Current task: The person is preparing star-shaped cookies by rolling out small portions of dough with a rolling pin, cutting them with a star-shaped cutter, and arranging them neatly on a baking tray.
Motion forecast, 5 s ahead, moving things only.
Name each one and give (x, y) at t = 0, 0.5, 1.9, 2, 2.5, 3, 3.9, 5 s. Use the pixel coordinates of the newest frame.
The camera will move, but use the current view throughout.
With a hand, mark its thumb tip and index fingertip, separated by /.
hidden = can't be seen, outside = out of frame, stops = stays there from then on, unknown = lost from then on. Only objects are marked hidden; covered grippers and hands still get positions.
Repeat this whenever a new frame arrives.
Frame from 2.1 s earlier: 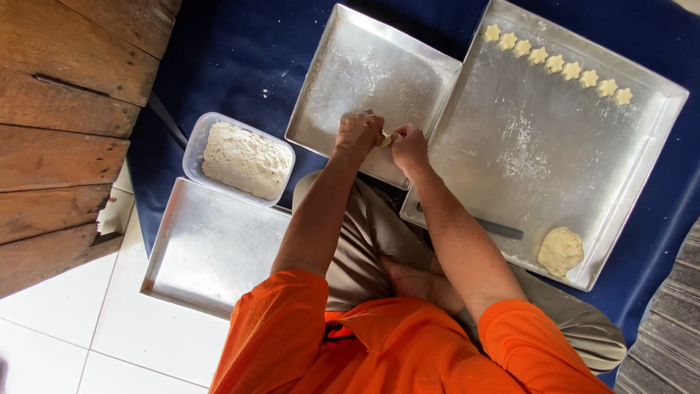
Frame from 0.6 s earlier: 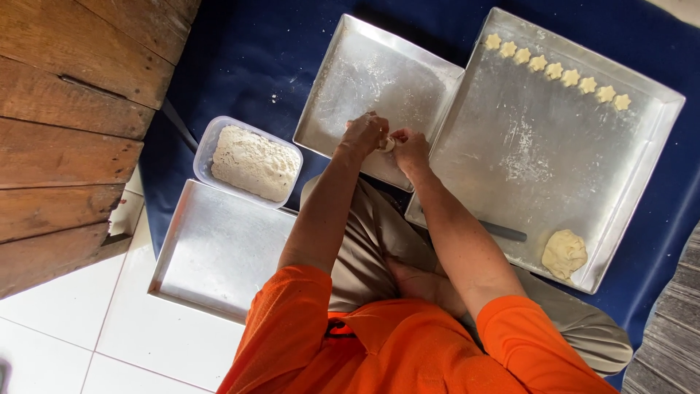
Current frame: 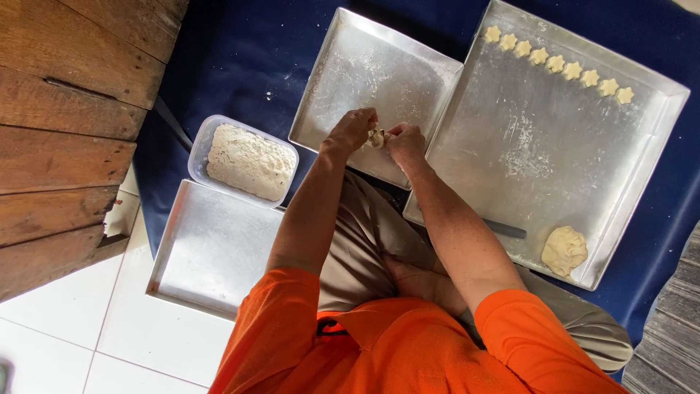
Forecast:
star-shaped metal cookie cutter: (378, 137) (379, 136) (371, 120) (370, 121) (346, 102) (349, 120) (367, 134) (367, 134)
star-shaped dough cookie: (377, 138) (379, 136) (371, 122) (370, 123) (378, 124) (392, 127) (497, 261) (644, 183)
small piece of dough: (373, 137) (357, 137) (355, 151) stops
left hand: (373, 122)/(377, 123) (359, 136)/(360, 139) (364, 118)/(365, 120) (363, 122)/(366, 124) (352, 105)/(348, 106) (359, 133)/(361, 113) (478, 246)/(486, 234) (492, 184)/(496, 163)
right hand: (387, 138)/(387, 137) (388, 135)/(387, 134) (392, 128)/(389, 102) (383, 131)/(379, 102) (380, 134)/(379, 112) (395, 130)/(403, 102) (507, 261)/(500, 247) (633, 185)/(635, 179)

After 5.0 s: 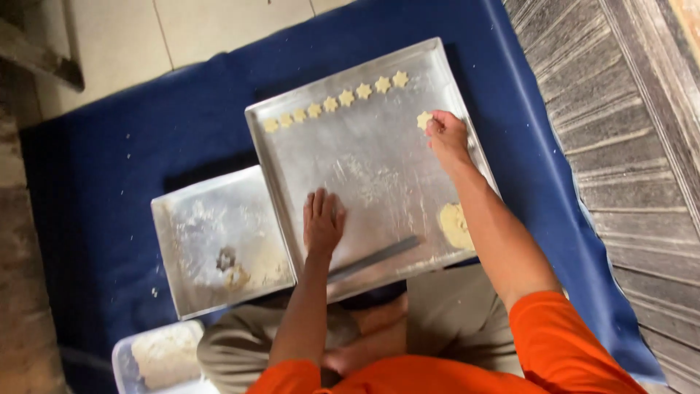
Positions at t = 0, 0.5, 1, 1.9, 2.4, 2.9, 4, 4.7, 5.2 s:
star-shaped dough cookie: (424, 120) (415, 75) (416, 71) (430, 81) stops
small piece of dough: (237, 277) (237, 277) (237, 277) (237, 277) (237, 277) (263, 271) hidden hidden (288, 290)
large lump of dough: (454, 225) (454, 225) (454, 225) (454, 225) (454, 225) (454, 225) (469, 225) (465, 221) (461, 235)
left hand: (344, 210)/(332, 194) (348, 206)/(334, 192) (348, 205)/(335, 191) (345, 208)/(333, 194) (335, 223)/(335, 212) (267, 260)/(248, 256) (250, 261)/(251, 251) (248, 267)/(248, 255) (283, 272)/(288, 267)
right hand: (430, 123)/(430, 116) (423, 75)/(425, 68) (412, 81)/(421, 71) (409, 107)/(420, 90) (416, 226)/(413, 219) (504, 233)/(506, 238) (487, 243)/(492, 235) (492, 230)/(488, 224) (479, 247)/(483, 238)

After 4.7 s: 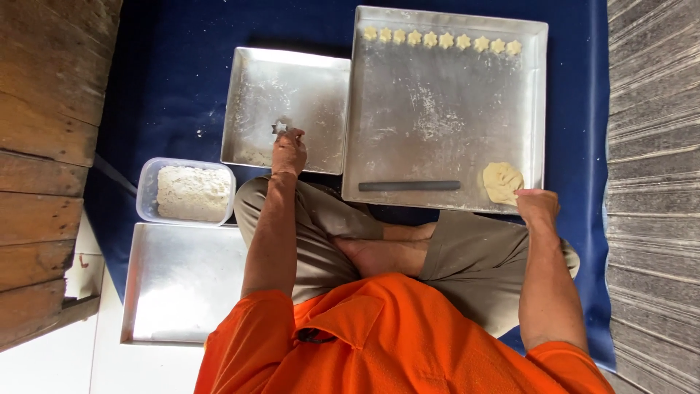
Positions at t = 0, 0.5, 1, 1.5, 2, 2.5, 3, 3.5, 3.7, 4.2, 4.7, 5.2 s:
small piece of dough: hidden (350, 153) (385, 169) (420, 186) (457, 203) (442, 210) (439, 209) (439, 203) (439, 205) (429, 201) (430, 192) (432, 193)
left hand: (299, 143)/(304, 134) (347, 143)/(353, 140) (502, 207)/(512, 202) (500, 202)/(500, 206) (444, 193)/(449, 183) (436, 212)/(442, 197) (445, 221)/(444, 206) (440, 206)/(440, 200) (433, 201)/(433, 179) (420, 191)/(425, 191) (422, 182)/(426, 186) (427, 191)/(426, 189)
right hand: (523, 198)/(522, 191) (515, 198)/(520, 193) (513, 203)/(515, 198) (515, 210)/(516, 209) (464, 203)/(465, 197) (444, 216)/(440, 207) (436, 208)/(437, 200) (436, 209)/(439, 198) (442, 204)/(444, 194) (432, 199)/(431, 192) (429, 196)/(434, 184) (437, 190)/(438, 185)

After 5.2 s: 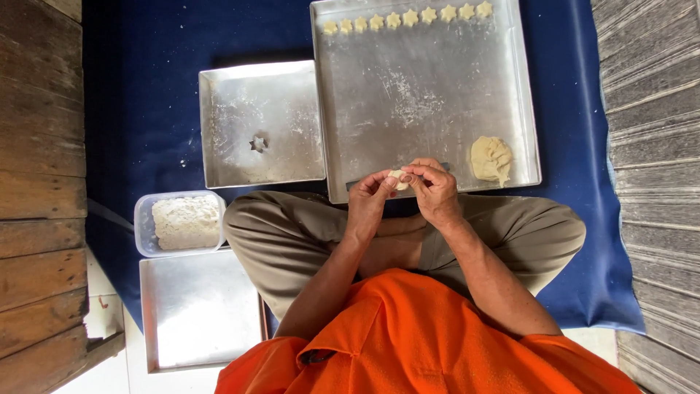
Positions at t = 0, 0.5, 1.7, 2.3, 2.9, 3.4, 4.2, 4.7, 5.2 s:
left hand: (392, 177)/(393, 174) (387, 174)/(388, 174) (388, 187)/(390, 194) (380, 178)/(387, 182) (383, 181)/(387, 182) (387, 182)/(391, 180) (382, 177)/(387, 175) (380, 177)/(387, 180) (388, 179)/(393, 177)
right hand: (401, 175)/(403, 169) (405, 183)/(400, 175) (388, 199)/(388, 173) (400, 179)/(397, 175) (398, 177)/(395, 174) (398, 179)/(401, 168) (395, 178)/(393, 170) (390, 181)/(391, 168) (404, 180)/(403, 178)

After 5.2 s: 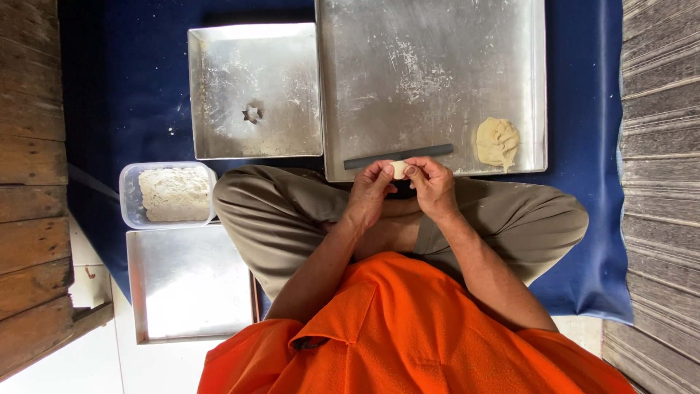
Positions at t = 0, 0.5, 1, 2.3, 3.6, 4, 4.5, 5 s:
small piece of dough: (399, 170) (397, 167) (387, 169) (380, 173) (383, 162) (375, 161) (359, 167) (355, 169)
left hand: (390, 165)/(396, 162) (389, 164)/(395, 159) (384, 164)/(389, 164) (384, 166)/(388, 174) (377, 153)/(386, 157) (380, 157)/(380, 156) (358, 161)/(361, 161) (358, 164)/(358, 164)
right hand: (408, 166)/(406, 164) (393, 176)/(405, 151) (389, 176)/(397, 156) (385, 177)/(386, 166) (392, 161)/(394, 159) (411, 158)/(408, 155) (507, 169)/(516, 165) (516, 174)/(511, 160)

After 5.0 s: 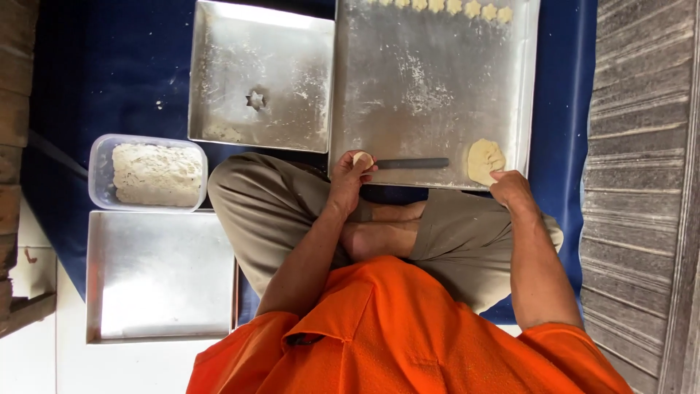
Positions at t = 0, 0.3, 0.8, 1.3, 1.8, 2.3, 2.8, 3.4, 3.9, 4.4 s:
small piece of dough: (362, 160) (364, 161) (364, 163) (363, 164) (362, 161) (364, 162) (375, 166) (385, 168) (389, 169) (392, 178)
left hand: (366, 155)/(365, 156) (368, 157)/(368, 155) (366, 159)/(368, 155) (365, 161)/(367, 156) (362, 160)/(365, 153) (365, 159)/(367, 153) (370, 162)/(374, 155) (376, 167)/(378, 163) (384, 171)/(385, 165) (389, 172)/(391, 169)
right hand: (498, 185)/(493, 173) (492, 184)/(489, 173) (494, 189)/(487, 178) (498, 191)/(502, 183) (502, 190)/(507, 184) (511, 193)/(510, 194) (513, 168)/(501, 149) (399, 178)/(401, 168) (394, 174)/(396, 165) (401, 172)/(396, 169)

